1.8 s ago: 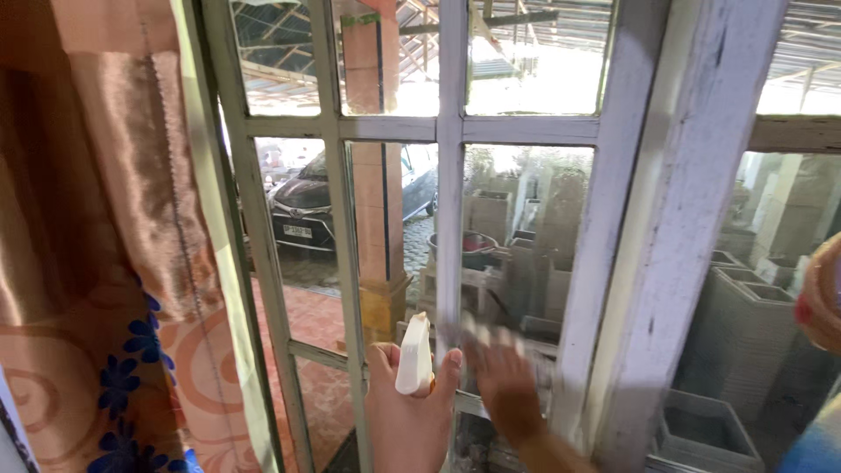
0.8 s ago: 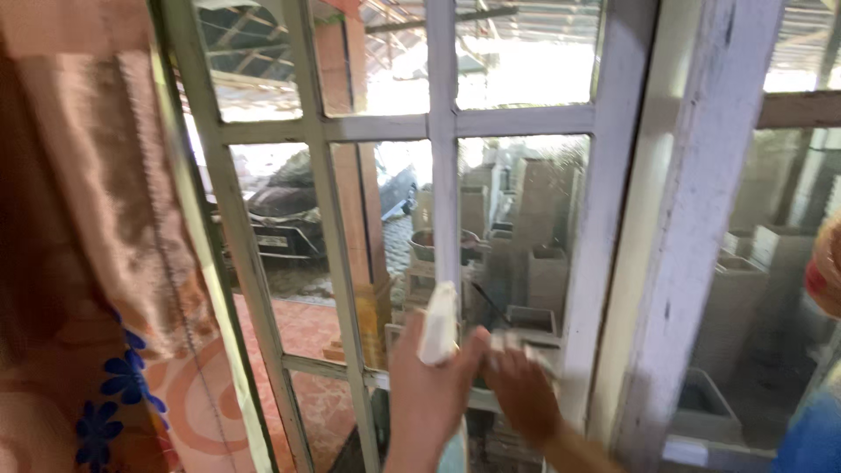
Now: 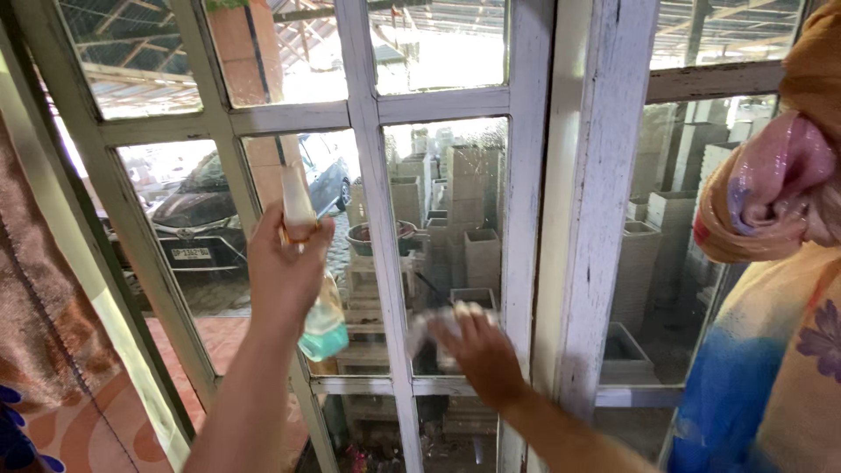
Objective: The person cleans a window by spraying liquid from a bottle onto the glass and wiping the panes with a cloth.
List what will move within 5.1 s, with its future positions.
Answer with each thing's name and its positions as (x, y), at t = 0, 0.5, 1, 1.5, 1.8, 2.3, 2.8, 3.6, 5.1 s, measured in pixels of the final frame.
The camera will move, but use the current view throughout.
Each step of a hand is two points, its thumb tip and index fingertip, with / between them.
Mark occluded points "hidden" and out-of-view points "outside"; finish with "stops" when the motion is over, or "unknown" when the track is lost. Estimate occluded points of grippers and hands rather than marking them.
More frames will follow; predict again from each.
clear spray bottle with white trigger and blue-green liquid: (310, 269) (326, 216) (328, 219) (345, 219) (351, 223) (339, 221) (351, 224) (357, 228) (356, 233)
crumpled grey-white cloth: (447, 323) (438, 223) (448, 171) (454, 355) (446, 231) (460, 161) (450, 163) (465, 264) (415, 285)
white wooden multi-pane window sash: (322, 250) (326, 273) (339, 266) (340, 266) (342, 263) (336, 263) (345, 262) stops
left hand: (331, 221)/(311, 203) (363, 146)/(329, 121) (360, 151)/(353, 139) (372, 155)/(357, 142) (380, 162)/(364, 142) (372, 163)/(359, 145) (374, 171)/(357, 143) (378, 178)/(357, 139) (383, 179)/(369, 160)
right hand: (461, 329)/(430, 307) (481, 258)/(439, 216) (471, 197)/(443, 164) (460, 359)/(433, 336) (451, 261)/(423, 234) (480, 178)/(469, 153) (455, 172)/(445, 158) (475, 287)/(458, 275) (427, 293)/(413, 279)

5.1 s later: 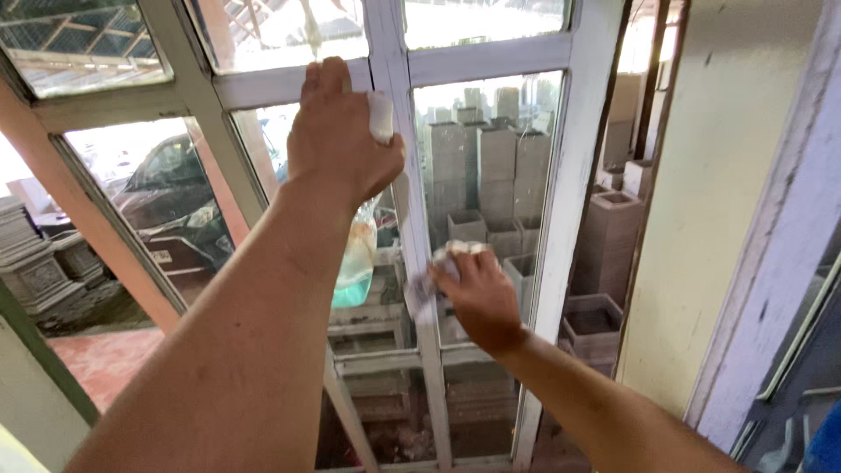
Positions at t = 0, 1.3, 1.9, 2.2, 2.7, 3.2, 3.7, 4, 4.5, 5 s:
clear spray bottle with white trigger and blue-green liquid: (363, 217) (342, 225) (327, 277) (319, 390) (250, 425) (282, 461) (73, 406) (69, 420) (80, 377) (76, 361)
crumpled grey-white cloth: (438, 273) (456, 151) (497, 344) (419, 262) (387, 255) (332, 230) (276, 225) (255, 193) (327, 346) (188, 153)
white wooden multi-pane window sash: (342, 243) (332, 260) (310, 261) stops
left hand: (393, 139)/(370, 114) (375, 145)/(349, 127) (357, 189)/(312, 151) (319, 297)/(270, 276) (254, 316)/(253, 323) (292, 453)/(255, 398) (86, 354)/(26, 326) (41, 325)/(11, 294) (85, 341)/(35, 298) (85, 329)/(44, 286)
right hand: (453, 281)/(434, 266) (472, 158)/(455, 137) (485, 355)/(474, 339) (448, 284)/(420, 257) (422, 266)/(396, 235) (361, 238)/(345, 202) (306, 233)/(281, 201) (282, 214)/(261, 177) (348, 343)/(310, 336) (249, 181)/(198, 158)

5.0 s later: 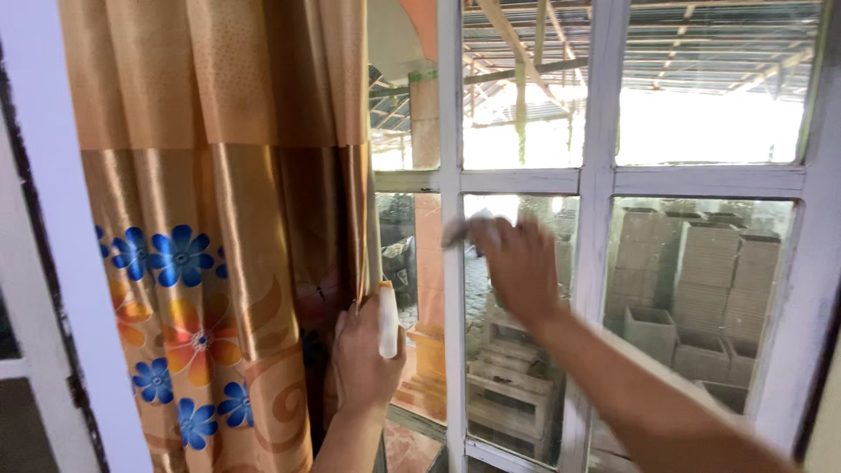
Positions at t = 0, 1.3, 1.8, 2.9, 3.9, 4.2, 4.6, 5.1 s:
clear spray bottle with white trigger and blue-green liquid: (388, 344) (385, 358) (378, 360) (370, 353) (363, 364) (355, 365) (372, 361) (377, 365)
crumpled grey-white cloth: (473, 229) (491, 212) (470, 379) (498, 433) (491, 333) (478, 226) (489, 432) (501, 245)
gold satin curtain with blue flowers: (230, 236) (232, 242) (218, 242) (199, 234) (217, 248) (219, 250) stops
left hand: (396, 326)/(388, 292) (394, 341)/(382, 304) (388, 346)/(376, 301) (383, 336)/(371, 296) (370, 340)/(365, 304) (363, 347)/(358, 310) (382, 345)/(370, 308) (385, 347)/(375, 307)
right hand: (504, 255)/(480, 233) (519, 231)/(491, 205) (496, 409)/(463, 376) (518, 453)/(498, 432) (495, 352)/(482, 332) (500, 243)/(477, 221) (515, 450)/(493, 428) (533, 262)/(507, 239)

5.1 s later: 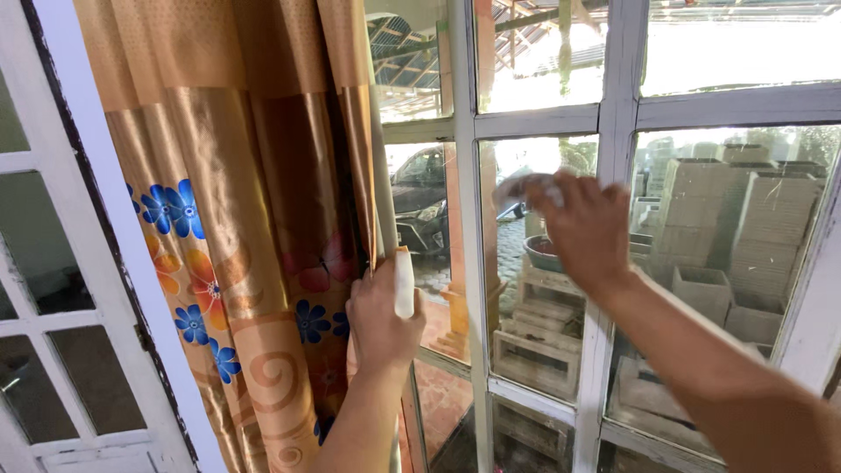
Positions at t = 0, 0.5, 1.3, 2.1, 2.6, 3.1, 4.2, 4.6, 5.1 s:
clear spray bottle with white trigger and blue-green liquid: (405, 306) (392, 307) (368, 290) (373, 276) (377, 284) (368, 289) (376, 302) (400, 318) (410, 335)
crumpled grey-white cloth: (528, 191) (539, 389) (486, 336) (477, 340) (464, 199) (460, 252) (482, 321) (474, 298) (578, 381)
gold satin curtain with blue flowers: (256, 204) (270, 206) (288, 208) (288, 200) (287, 215) (291, 215) (279, 209) (288, 220) (283, 223)
left hand: (412, 290)/(401, 252) (398, 291)/(390, 257) (372, 276)/(366, 243) (382, 263)/(377, 234) (381, 272)/(379, 239) (377, 277)/(364, 238) (385, 290)/(381, 257) (403, 303)/(403, 267) (414, 307)/(401, 293)
right hand: (561, 207)/(534, 183) (562, 397)/(538, 379) (499, 356)/(484, 338) (502, 348)/(475, 329) (462, 218)/(450, 202) (468, 266)/(450, 247) (495, 348)/(465, 315) (494, 331)/(469, 306) (602, 417)/(576, 378)

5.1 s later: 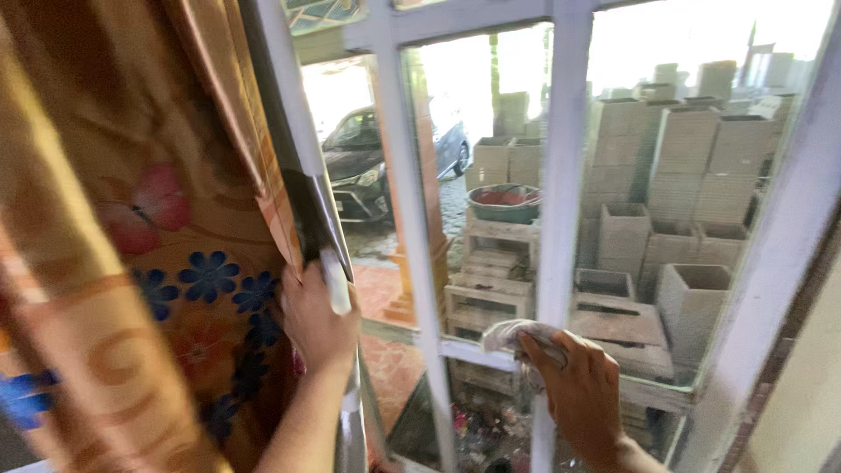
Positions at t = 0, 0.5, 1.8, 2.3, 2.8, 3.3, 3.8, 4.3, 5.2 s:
clear spray bottle with white trigger and blue-green liquid: (343, 315) (453, 357) (585, 348) (567, 340) (558, 342) (563, 342) (566, 338) (566, 338) (579, 365)
crumpled grey-white cloth: (526, 342) (574, 245) (737, 177) (655, 219) (620, 201) (604, 339) (634, 155) (622, 176) (664, 201)
gold satin curtain with blue flowers: (158, 197) (253, 167) (425, 321) stops
left hand: (345, 284)/(329, 269) (459, 314)/(444, 296) (602, 343)/(590, 329) (587, 313)/(573, 287) (577, 300)/(558, 273) (581, 300)/(571, 272) (584, 298)/(569, 278) (600, 294)/(560, 287) (590, 320)/(569, 300)
right hand: (550, 374)/(523, 339) (589, 285)/(590, 233) (795, 175)/(776, 127) (655, 260)/(638, 228) (638, 224)/(632, 208) (611, 364)/(597, 339) (653, 194)/(638, 179) (646, 206)/(652, 184) (660, 224)/(650, 201)

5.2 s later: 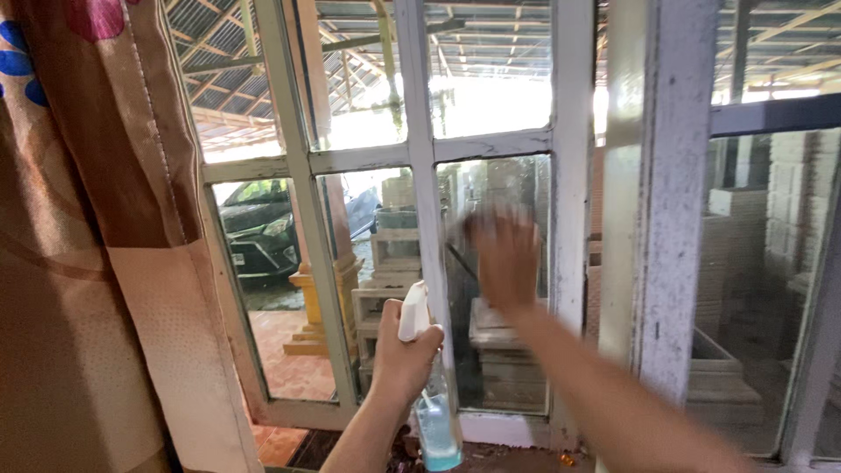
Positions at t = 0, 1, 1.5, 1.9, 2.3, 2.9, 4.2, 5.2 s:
clear spray bottle with white trigger and blue-green liquid: (431, 381) (422, 396) (414, 395) (402, 387) (403, 386) (395, 382) (276, 354) (261, 368)
crumpled grey-white cloth: (489, 223) (496, 232) (486, 247) (481, 308) (479, 272) (508, 338) (344, 216) (350, 215)
left hand: (436, 332)/(419, 317) (430, 346)/(414, 334) (424, 344)/(411, 334) (409, 338)/(392, 328) (414, 333)/(399, 323) (405, 331)/(391, 326) (294, 329)/(273, 304) (291, 321)/(282, 315)
right hand: (490, 244)/(479, 224) (510, 253)/(496, 226) (497, 266)/(484, 240) (478, 328)/(462, 307) (462, 294)/(454, 283) (513, 365)/(498, 343) (367, 235)/(353, 221) (373, 222)/(358, 213)

